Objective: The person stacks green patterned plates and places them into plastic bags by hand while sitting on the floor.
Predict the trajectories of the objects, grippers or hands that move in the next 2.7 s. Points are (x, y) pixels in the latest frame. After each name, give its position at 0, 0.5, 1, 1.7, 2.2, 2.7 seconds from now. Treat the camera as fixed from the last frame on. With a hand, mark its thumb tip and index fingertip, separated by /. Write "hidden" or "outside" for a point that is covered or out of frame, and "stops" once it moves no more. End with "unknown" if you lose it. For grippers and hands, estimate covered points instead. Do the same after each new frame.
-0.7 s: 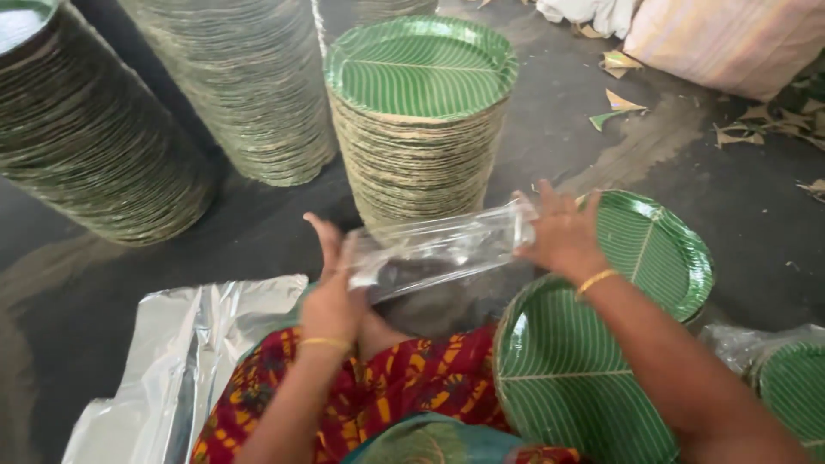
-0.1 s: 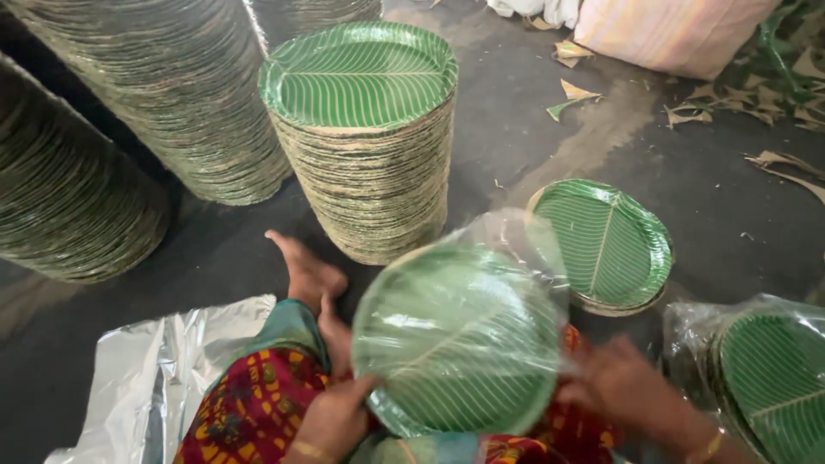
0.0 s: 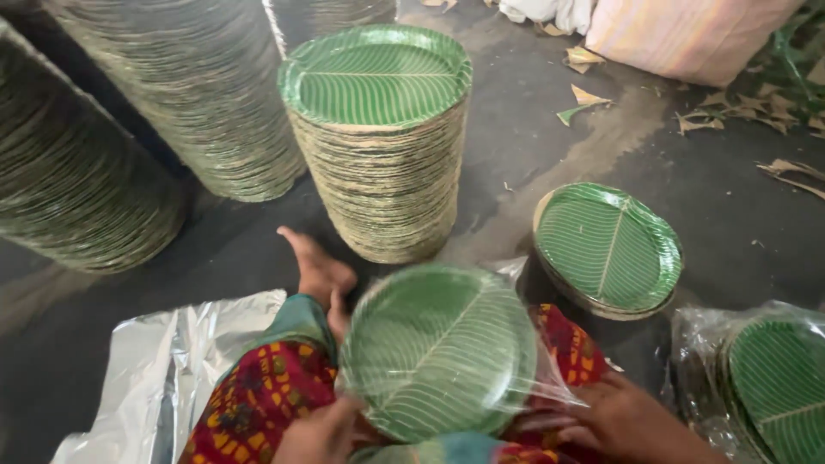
clear plastic bag: (451, 351) (385, 438) (816, 366) (741, 390) hidden hidden
small stack of green leaf-patterned plates: (438, 354) (376, 451) outside (768, 406) hidden hidden
few green leaf-patterned plates: (375, 77) (375, 77) (375, 77) (375, 77) (371, 106) (377, 104)
left hand: (347, 430)/(357, 405) (289, 456)/(296, 438) (252, 336)/(262, 323) (358, 413)/(363, 407) (334, 422)/(338, 416) (370, 402)/(375, 397)
right hand: (568, 427)/(562, 391) outside/(413, 414) (752, 419)/(760, 393) (484, 228)/(484, 211) (395, 145)/(406, 148) (423, 96)/(425, 99)

